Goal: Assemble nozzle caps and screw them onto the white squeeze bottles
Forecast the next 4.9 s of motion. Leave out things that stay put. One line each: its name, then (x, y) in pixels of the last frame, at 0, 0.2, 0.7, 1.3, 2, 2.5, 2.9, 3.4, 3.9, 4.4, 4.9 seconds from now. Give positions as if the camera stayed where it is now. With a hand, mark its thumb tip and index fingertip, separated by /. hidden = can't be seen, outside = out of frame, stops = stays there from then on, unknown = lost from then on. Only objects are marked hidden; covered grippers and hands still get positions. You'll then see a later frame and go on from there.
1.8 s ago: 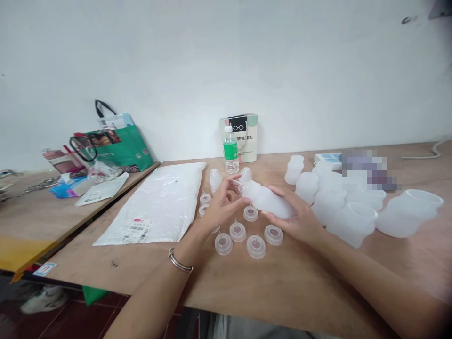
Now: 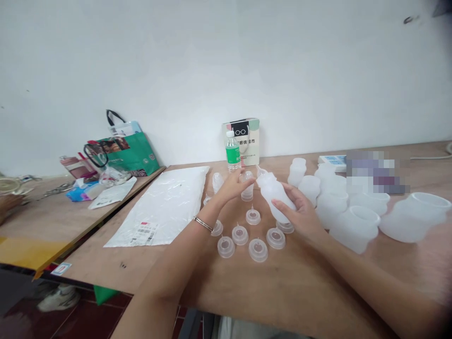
white squeeze bottle: (275, 197) (274, 197) (271, 200) (269, 197) (230, 176) (216, 169) stops
clear nozzle cap: (261, 174) (258, 175) (251, 180) (250, 177) hidden hidden hidden hidden hidden hidden hidden
clear dome cover: (247, 178) (240, 169) (246, 177) (247, 175) (222, 162) (214, 158) stops
white squeeze bottle: (309, 188) (309, 188) (309, 188) (309, 188) (309, 188) (309, 188) (309, 188) (309, 188) (309, 188) (308, 192) (281, 189)
clear nozzle cap: (253, 217) (253, 217) (253, 217) (253, 217) (253, 217) (253, 217) (253, 217) (253, 215) (254, 203) (256, 186) (259, 163)
left hand: (254, 179)/(250, 170) (243, 167)/(243, 166) (247, 181)/(249, 167) (271, 204)/(253, 164) unknown
right hand: (272, 198)/(273, 184) (270, 200)/(271, 185) (266, 208)/(268, 187) (267, 207)/(267, 185) (270, 204)/(268, 191) (271, 202)/(266, 196) (272, 201)/(268, 194) (274, 201)/(269, 194) (283, 223)/(275, 215) (280, 220)/(271, 212) (284, 204)/(311, 181)

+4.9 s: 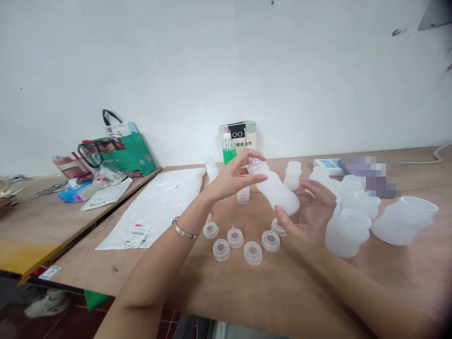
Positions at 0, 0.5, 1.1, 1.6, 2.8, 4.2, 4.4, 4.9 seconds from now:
white squeeze bottle: (276, 192) (264, 208) (264, 210) (262, 210) (264, 207) (268, 216) (275, 219) (285, 188)
clear nozzle cap: (254, 167) (243, 192) (240, 197) (239, 199) (240, 195) (242, 195) (244, 199) (286, 160)
left hand: (269, 175)/(268, 161) (246, 189)/(251, 188) (244, 198)/(244, 192) (243, 197)/(246, 196) (243, 203)/(245, 189) (248, 203)/(248, 195) (251, 209)/(251, 197) (240, 190)/(249, 194)
right hand: (279, 207)/(305, 185) (260, 217)/(264, 197) (260, 219)/(262, 200) (261, 218)/(258, 199) (265, 216)/(261, 195) (267, 214)/(257, 206) (274, 215)/(258, 210) (288, 190)/(287, 178)

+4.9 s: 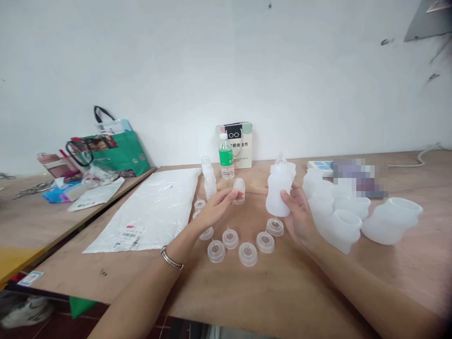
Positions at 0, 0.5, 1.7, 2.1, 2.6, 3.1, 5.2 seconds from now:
white squeeze bottle: (280, 189) (275, 196) (262, 205) (261, 208) (252, 159) (246, 172) hidden
clear nozzle cap: (281, 161) (272, 169) (245, 186) (245, 189) hidden hidden hidden
clear dome cover: (239, 186) (239, 186) (243, 184) (243, 188) (234, 138) (246, 153) hidden
white squeeze bottle: (287, 176) (287, 176) (287, 176) (287, 176) (287, 176) (287, 176) (241, 166)
clear nozzle cap: (275, 227) (275, 227) (275, 227) (275, 227) (275, 227) (275, 227) (264, 206)
left hand: (236, 190)/(244, 195) (233, 188)/(230, 177) (259, 202)/(251, 170) (261, 211)/(249, 176) (252, 157)/(239, 127) (251, 170)/(246, 151) (236, 151)/(243, 148)
right hand: (282, 191)/(282, 179) (274, 197)/(283, 176) (257, 216)/(260, 191) (255, 218)/(258, 193) (289, 201)/(308, 179) (286, 201)/(293, 187) (266, 198)/(271, 197)

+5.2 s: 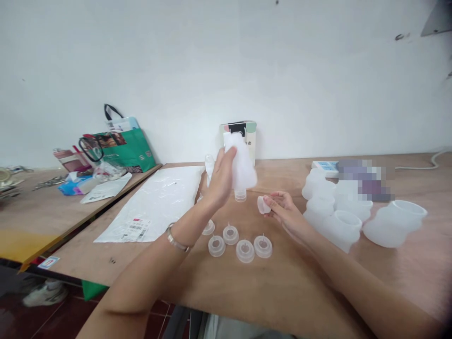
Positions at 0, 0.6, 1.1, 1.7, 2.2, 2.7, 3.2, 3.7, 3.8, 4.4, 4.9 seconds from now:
white squeeze bottle: (241, 165) (233, 224) (236, 226) (248, 216) (238, 207) (243, 220) (245, 211) (247, 212) (248, 212) (254, 209) (277, 210)
clear nozzle cap: (264, 204) (258, 206) (263, 203) (269, 202) (254, 186) (265, 199) (266, 200) (266, 201) (267, 201) (271, 202) (293, 188)
left hand: (237, 150)/(245, 147) (242, 211)/(243, 215) (246, 217)/(247, 214) (258, 226)/(251, 208) (244, 206)/(239, 196) (255, 221)/(250, 205) (256, 225)/(248, 200) (255, 225)/(249, 201) (255, 225)/(249, 201) (257, 225)/(252, 202) (232, 186)/(234, 178)
right hand: (266, 197)/(272, 196) (257, 213)/(259, 198) (260, 216)/(265, 195) (258, 209)/(266, 191) (277, 194)/(266, 182) (266, 201)/(257, 191) (259, 207)/(261, 188) (258, 211)/(261, 189) (258, 211)/(260, 189) (258, 214)/(256, 195) (284, 188)/(287, 187)

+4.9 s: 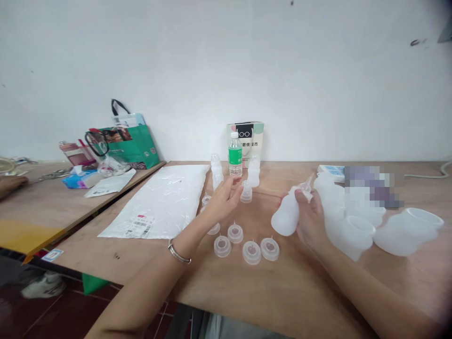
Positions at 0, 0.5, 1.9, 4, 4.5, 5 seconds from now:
white squeeze bottle: (288, 213) (284, 220) (281, 223) (276, 174) stops
clear nozzle cap: (305, 191) (282, 192) (274, 199) hidden hidden hidden
clear dome cover: (246, 187) (247, 186) (272, 198) (278, 161) stops
white squeeze bottle: (352, 236) (352, 236) (352, 236) hidden (274, 215) (280, 215)
clear nozzle cap: (269, 249) (269, 249) (269, 249) (268, 232) (248, 202) (252, 207)
left hand: (242, 186)/(244, 178) (252, 185)/(251, 179) (271, 203)/(273, 182) (274, 243)/(274, 229) (254, 203)/(253, 198) (259, 212)/(254, 204)
right hand: (296, 190)/(298, 190) (274, 199)/(286, 191) (266, 210)/(273, 206) unknown

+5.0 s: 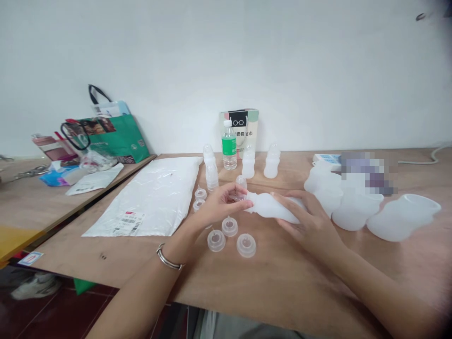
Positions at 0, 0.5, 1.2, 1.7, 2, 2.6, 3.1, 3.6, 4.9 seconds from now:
white squeeze bottle: (275, 207) (278, 211) (277, 213) (278, 211) (278, 210) (278, 206) (279, 208) (276, 209) (271, 223)
left hand: (253, 205)/(248, 197) (256, 210)/(259, 196) (252, 200)/(254, 202) (252, 201)/(255, 198) (255, 214)/(258, 196) (256, 214)/(257, 188) (252, 207)/(253, 189) (257, 214)/(255, 188) (261, 211)/(260, 202)
right hand: (280, 215)/(273, 197) (276, 218)/(272, 202) (274, 220)/(271, 201) (278, 219)/(273, 202) (275, 218)/(273, 201) (276, 215)/(275, 199) (276, 215)/(274, 199) (277, 210)/(273, 203) (265, 230)/(260, 221)

